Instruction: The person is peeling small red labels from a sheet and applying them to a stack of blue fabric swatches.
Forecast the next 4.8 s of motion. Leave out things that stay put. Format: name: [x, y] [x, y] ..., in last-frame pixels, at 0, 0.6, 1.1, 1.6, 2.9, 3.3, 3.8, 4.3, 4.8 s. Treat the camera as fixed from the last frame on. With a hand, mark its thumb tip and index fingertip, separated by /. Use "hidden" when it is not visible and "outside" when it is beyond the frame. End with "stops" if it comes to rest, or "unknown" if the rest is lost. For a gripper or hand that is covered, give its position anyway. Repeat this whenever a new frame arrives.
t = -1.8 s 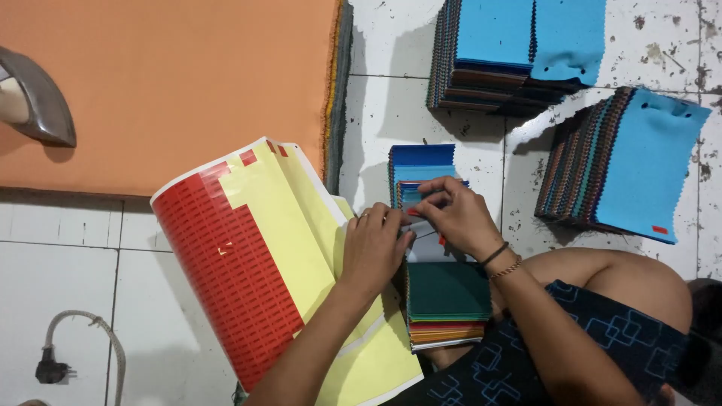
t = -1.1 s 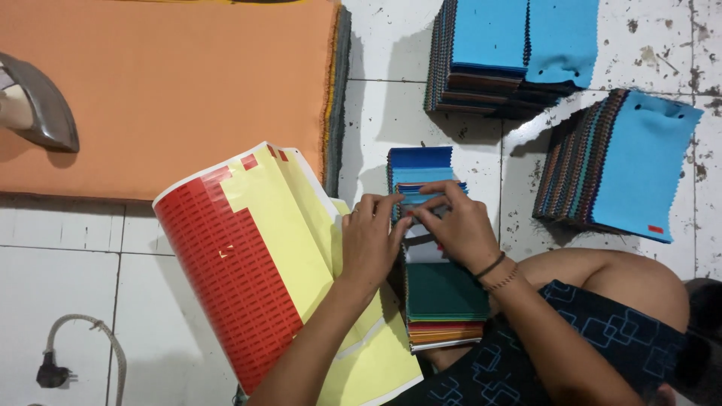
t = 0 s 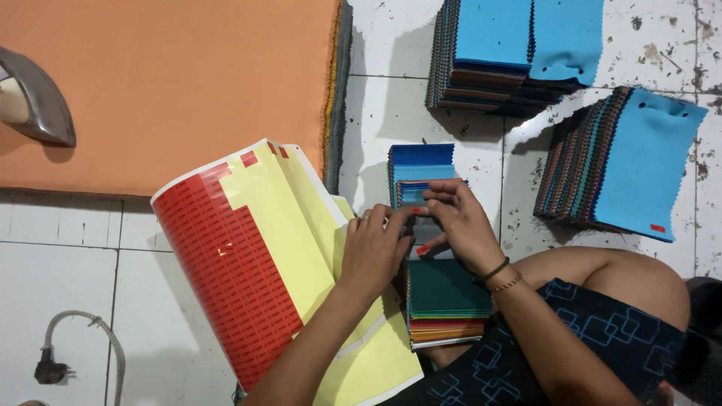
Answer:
multicolored fabric swatch book: [440, 254] [440, 254] [442, 254] [438, 254] [444, 255] [446, 274] [419, 290] [414, 287] [401, 287]
small red label: [424, 250] [441, 261] [449, 241] [414, 212] hidden hidden hidden hidden hidden
left hand: [407, 237]/[407, 216] [414, 216]/[406, 202] [410, 217]/[410, 214] [412, 239]/[407, 237] [412, 193]/[409, 205] [422, 332]/[422, 322] [425, 347]/[413, 329] [295, 361]/[261, 306] [289, 366]/[249, 309]
right hand: [430, 203]/[430, 185] [444, 201]/[440, 184] [461, 195]/[462, 174] [419, 208]/[418, 173] [476, 200]/[464, 178] [497, 260]/[490, 237] [440, 299]/[429, 278] [434, 311]/[420, 300] [422, 311]/[414, 278]

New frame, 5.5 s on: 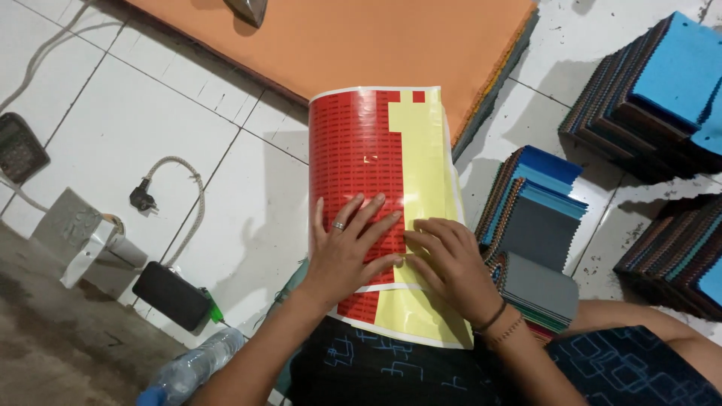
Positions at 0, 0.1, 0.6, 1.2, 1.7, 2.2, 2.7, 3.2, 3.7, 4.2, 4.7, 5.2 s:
left hand: [401, 262]/[400, 214] [401, 262]/[398, 214] [401, 259]/[397, 213] [402, 255]/[398, 213] [398, 247]/[397, 209] [396, 245]/[396, 211] [391, 240]/[389, 216] [394, 237]/[386, 210] [386, 234]/[385, 213] stops
right hand: [409, 258]/[403, 232] [404, 258]/[398, 234] [400, 251]/[401, 234] [403, 250]/[404, 242] [404, 247]/[403, 233] [415, 244]/[422, 222] [400, 245]/[395, 217] [412, 233]/[406, 202] [394, 232]/[381, 201] [400, 233]/[389, 204] [401, 236]/[384, 206] [397, 238]/[391, 207]

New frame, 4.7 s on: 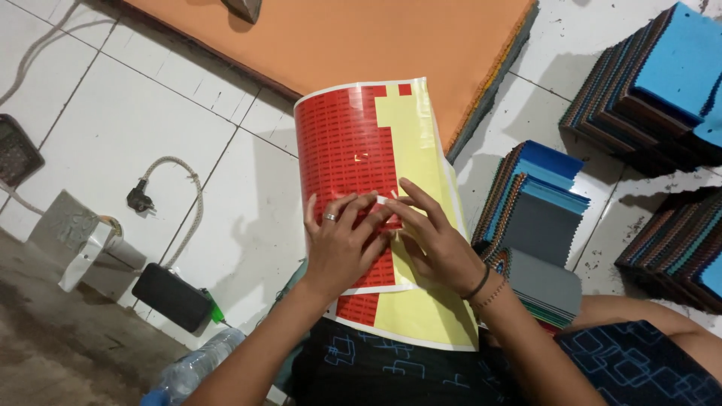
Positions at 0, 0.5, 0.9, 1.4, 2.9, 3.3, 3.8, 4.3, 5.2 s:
small red label: hidden hidden hidden hidden hidden [411, 229] [478, 223] [565, 200] [539, 188]
small red label: hidden hidden hidden hidden hidden [415, 206] [490, 197] [555, 218] [547, 211]
small red label: hidden hidden [387, 174] [381, 176] [395, 164] [442, 157] [535, 156] [583, 255] hidden
left hand: [384, 233]/[387, 213] [387, 233]/[388, 212] [382, 252]/[385, 215] [386, 247]/[382, 216] [390, 244]/[386, 216] [409, 241]/[404, 229] [470, 226]/[466, 223] [528, 202]/[532, 190] [544, 180]/[538, 173]
right hand: [400, 233]/[382, 202] [396, 234]/[389, 203] [391, 230]/[374, 205] [387, 234]/[369, 208] [396, 228]/[375, 192] [423, 235]/[431, 177] [488, 224]/[529, 167] [572, 199]/[565, 204] [554, 187]/[552, 190]

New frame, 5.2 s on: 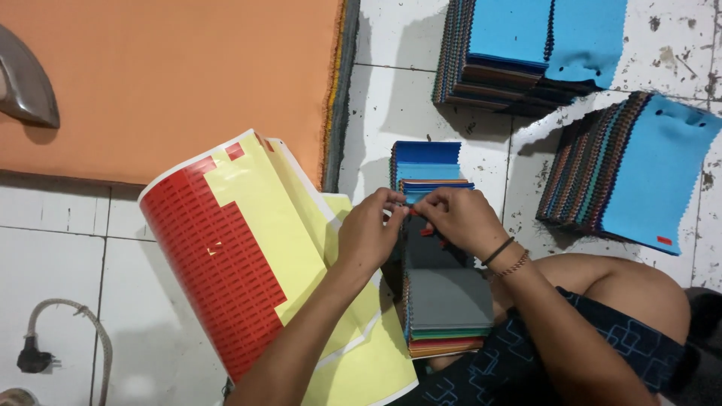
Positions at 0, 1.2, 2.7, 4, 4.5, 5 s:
small red label: [426, 232] [426, 213] hidden hidden hidden hidden
small red label: hidden hidden [434, 242] [435, 210] [422, 209] [419, 210]
left hand: [404, 210]/[400, 199] [419, 236]/[415, 231] [416, 239]/[414, 234] [417, 242]/[414, 237] [415, 240]/[416, 229] [415, 222]/[408, 209]
right hand: [423, 206]/[426, 205] [435, 216]/[433, 197] [432, 216]/[434, 183] [443, 208]/[454, 172] [432, 208]/[431, 176] [429, 210]/[429, 175]

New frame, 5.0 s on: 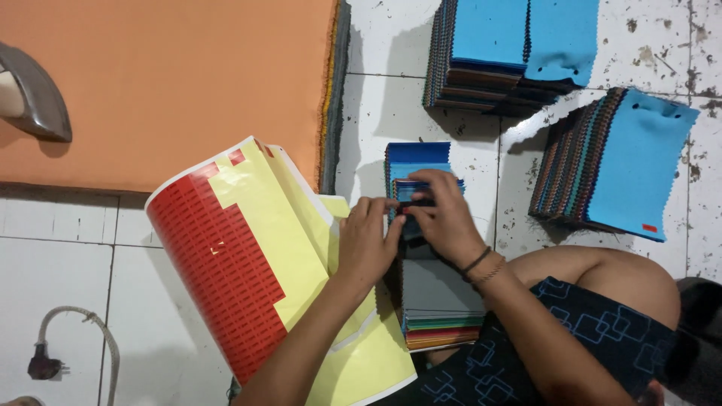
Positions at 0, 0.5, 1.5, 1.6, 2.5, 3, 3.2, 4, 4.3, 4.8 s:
red and yellow label sheet: [245, 255] [245, 255] [245, 255] [245, 255] [255, 266] [257, 266] [256, 266] [253, 276] stops
left hand: [402, 220]/[395, 208] [395, 200]/[396, 206] [421, 355]/[414, 329] [397, 359]/[392, 332] [259, 328]/[240, 287] [255, 321]/[239, 286] [257, 320]/[238, 285] [248, 323]/[238, 302] [246, 323]/[238, 308] [249, 327]/[231, 294]
right hand: [415, 208]/[412, 174] [449, 197]/[437, 171] [430, 296]/[418, 273] [429, 293]/[415, 273] [268, 320]/[252, 296] [255, 317]/[254, 305] [254, 317]/[255, 305] [262, 321]/[247, 309] [256, 323]/[238, 309] [265, 319]/[238, 298]

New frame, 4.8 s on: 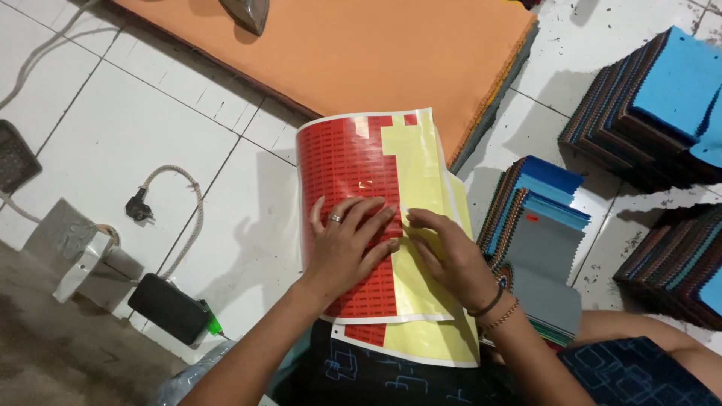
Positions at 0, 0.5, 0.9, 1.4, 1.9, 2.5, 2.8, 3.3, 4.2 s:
red and yellow label sheet: [373, 214] [373, 210] [385, 197] stops
multicolored fabric swatch book: [534, 255] [534, 255] [534, 255] [538, 261] [541, 261] [546, 259] [544, 259] [540, 258] [549, 262]
small red label: hidden hidden hidden [680, 257] [668, 250] [668, 244] [672, 247] [670, 247] hidden
left hand: [394, 243]/[392, 209] [389, 237]/[386, 216] [515, 232]/[532, 210] [527, 239]/[534, 233] [539, 235]/[540, 231] [550, 234]/[555, 230] [543, 232]/[559, 227] [535, 237]/[554, 230] [543, 258]/[557, 243]
right hand: [413, 242]/[410, 212] [399, 234]/[391, 214] [589, 240]/[630, 215] [664, 278]/[681, 263] [661, 271]/[668, 256] [664, 268]/[667, 250] [670, 271]/[670, 252] [670, 271]/[666, 253] [675, 268]/[661, 265]

